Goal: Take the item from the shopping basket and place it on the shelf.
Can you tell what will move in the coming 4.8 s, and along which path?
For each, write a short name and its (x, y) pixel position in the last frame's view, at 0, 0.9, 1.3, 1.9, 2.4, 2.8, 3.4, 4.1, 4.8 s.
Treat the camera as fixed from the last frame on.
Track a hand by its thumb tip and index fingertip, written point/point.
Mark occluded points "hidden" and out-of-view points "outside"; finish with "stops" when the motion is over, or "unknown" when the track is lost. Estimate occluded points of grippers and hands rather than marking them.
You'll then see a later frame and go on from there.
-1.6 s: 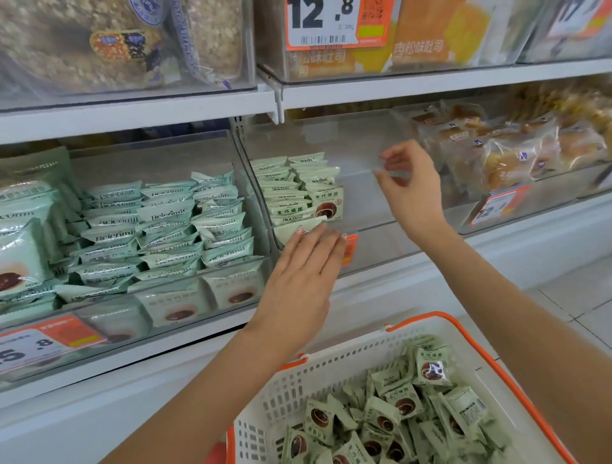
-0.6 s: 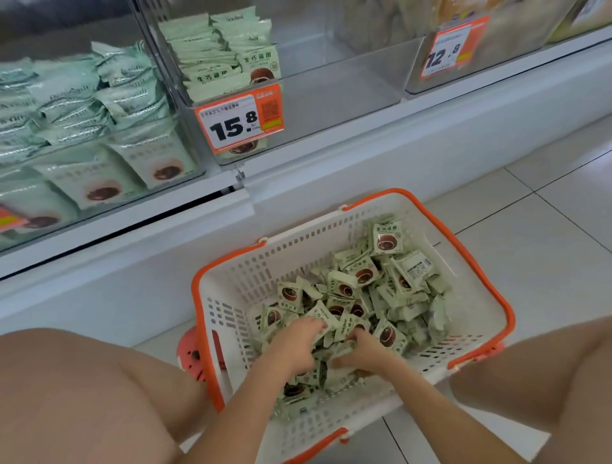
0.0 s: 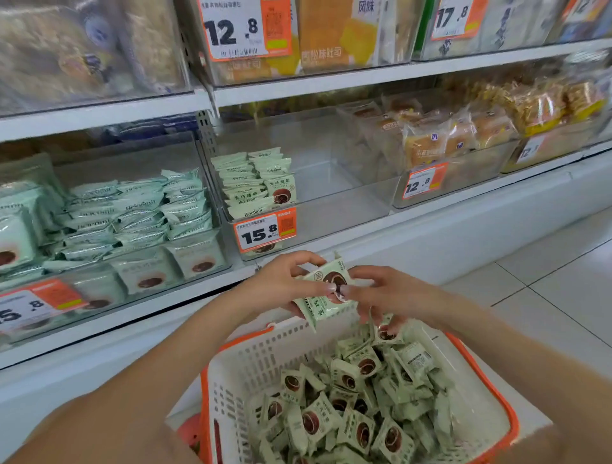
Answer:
pale green snack packet: (327, 290) (336, 271) (330, 167) (282, 190) stops
pale green snack packet: hidden hidden hidden hidden hidden hidden (356, 425) (365, 414) (346, 304)
left hand: (339, 287)/(336, 265) (326, 245)/(331, 248) (268, 221)/(267, 203) (265, 247)/(264, 214) (262, 247)/(263, 214) (266, 236)/(276, 201) (311, 423)/(313, 411) (338, 446)/(337, 387) (343, 324)/(348, 247)
right hand: (338, 280)/(336, 280) (338, 249)/(332, 236) (342, 162)/(338, 147) (291, 185)/(294, 177) (289, 189)/(292, 176) (292, 169)/(300, 154) (368, 461)/(375, 413) (354, 413)/(368, 401) (348, 302)/(346, 282)

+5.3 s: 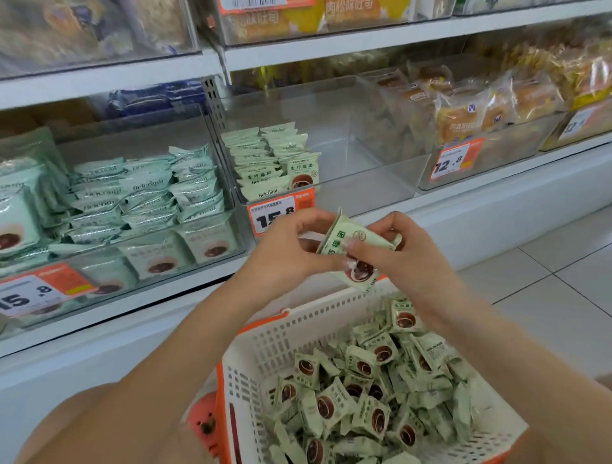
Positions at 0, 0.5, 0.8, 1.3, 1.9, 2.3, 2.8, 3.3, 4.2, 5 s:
pale green snack packet: (356, 251) (354, 196) (312, 145) (301, 180) (302, 180) (304, 178) (304, 178) (304, 178) (304, 178) hidden
pale green snack packet: hidden hidden hidden hidden hidden hidden (330, 399) (330, 403) (367, 178) (307, 180)
left hand: (351, 265)/(347, 228) (287, 199)/(284, 183) (268, 212)/(263, 204) (268, 206)/(262, 206) (269, 207)/(262, 204) (288, 210)/(289, 196) (304, 435)/(310, 422) (298, 435)/(304, 407) (281, 237)/(269, 177) (249, 230)/(255, 210)
right hand: (342, 241)/(365, 236) (356, 197)/(365, 174) (313, 144)/(307, 123) (306, 180)/(303, 165) (314, 171)/(304, 165) (380, 192)/(368, 186) (341, 436)/(347, 390) (337, 400)/(343, 395) (373, 187)/(380, 157) (319, 188)/(314, 167)

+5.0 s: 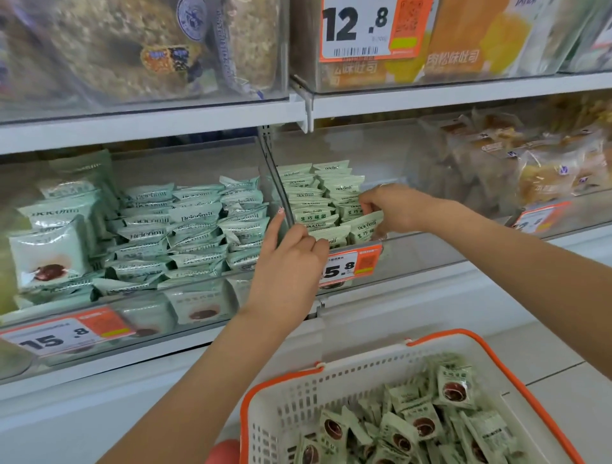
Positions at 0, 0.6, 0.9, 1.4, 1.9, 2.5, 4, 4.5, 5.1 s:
pale green snack packet: hidden hidden hidden hidden outside (420, 411) (381, 258) stops
left hand: (301, 281)/(312, 261) (312, 273)/(331, 241) (402, 353)/(416, 349) outside outside (401, 422)/(412, 366) (307, 266)/(329, 238) (307, 268)/(328, 238) (402, 429)/(405, 407)
right hand: (377, 238)/(376, 218) (382, 230)/(376, 191) (450, 313)/(450, 292) outside/(411, 456) outside (422, 407)/(446, 402) (381, 236)/(375, 241) (391, 223)/(366, 244) (470, 438)/(447, 418)

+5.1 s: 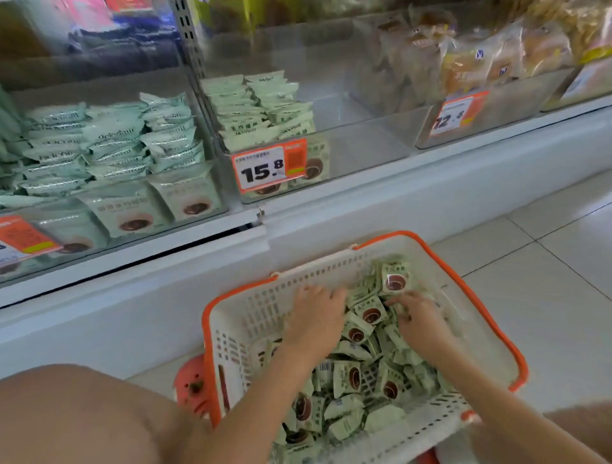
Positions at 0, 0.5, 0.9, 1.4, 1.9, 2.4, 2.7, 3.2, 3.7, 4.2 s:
pale green snack packet: (357, 330) (352, 329) (359, 302) (379, 252) (334, 70) (302, 83) (305, 87) (306, 89) stops
left hand: (342, 308)/(345, 293) (328, 340)/(325, 321) (358, 323)/(341, 269) (339, 276)/(357, 208) (291, 171)/(284, 135) (297, 156)/(285, 140) (295, 158)/(284, 140) (295, 159)/(284, 141) (294, 159)/(287, 132) (323, 312)/(338, 303)
right hand: (402, 312)/(385, 301) (351, 333)/(362, 323) (360, 309)/(363, 298) (369, 251)/(361, 232) (332, 78)/(326, 57) (301, 93)/(300, 78) (302, 92)/(301, 67) (304, 95)/(304, 79) (364, 75)/(355, 55) (380, 377)/(379, 336)

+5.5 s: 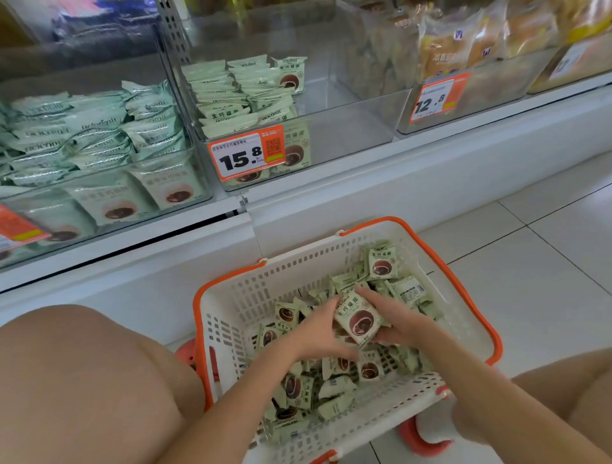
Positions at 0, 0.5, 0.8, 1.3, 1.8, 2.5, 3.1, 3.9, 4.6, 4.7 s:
pale green snack packet: (358, 318) (353, 285) (362, 183) (302, 61) (291, 74) (290, 76) (288, 70) stops
pale green snack packet: hidden hidden hidden hidden hidden hidden hidden (340, 357) (328, 324) (328, 307)
left hand: (366, 357)/(347, 293) (347, 314)/(343, 242) (320, 210)/(315, 169) (272, 163)/(262, 114) (266, 157)/(263, 119) (265, 155)/(262, 122) (265, 158)/(261, 121) (287, 355)/(292, 347) (325, 354)/(319, 298) (332, 346)/(327, 279)
right hand: (351, 289)/(343, 309) (353, 268)/(358, 257) (363, 172)/(355, 153) (305, 57)/(303, 45) (300, 65)/(294, 52) (299, 74)/(301, 46) (308, 75)/(317, 44) (339, 389)/(343, 349) (328, 313)/(332, 317) (329, 296)/(328, 302)

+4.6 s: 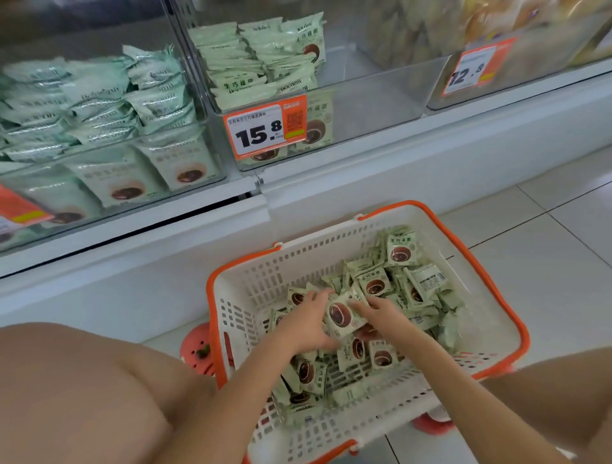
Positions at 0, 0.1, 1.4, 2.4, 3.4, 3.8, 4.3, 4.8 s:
pale green snack packet: (344, 312) (346, 295) (321, 47) (318, 53) stops
pale green snack packet: hidden hidden hidden hidden (420, 290) (411, 261) (392, 283) (390, 292)
left hand: (342, 344)/(335, 285) (352, 336)/(346, 266) (279, 126)/(265, 101) (272, 118)/(268, 90) (319, 319)/(321, 311) (359, 297)/(362, 268) (394, 310)/(401, 219) (395, 314)/(378, 214)
right hand: (346, 301)/(348, 305) (348, 284)/(347, 290) (328, 42)/(318, 29) (362, 4)/outside (409, 290)/(440, 258) (422, 257)/(426, 256) (409, 269)/(400, 248) (397, 278)/(388, 275)

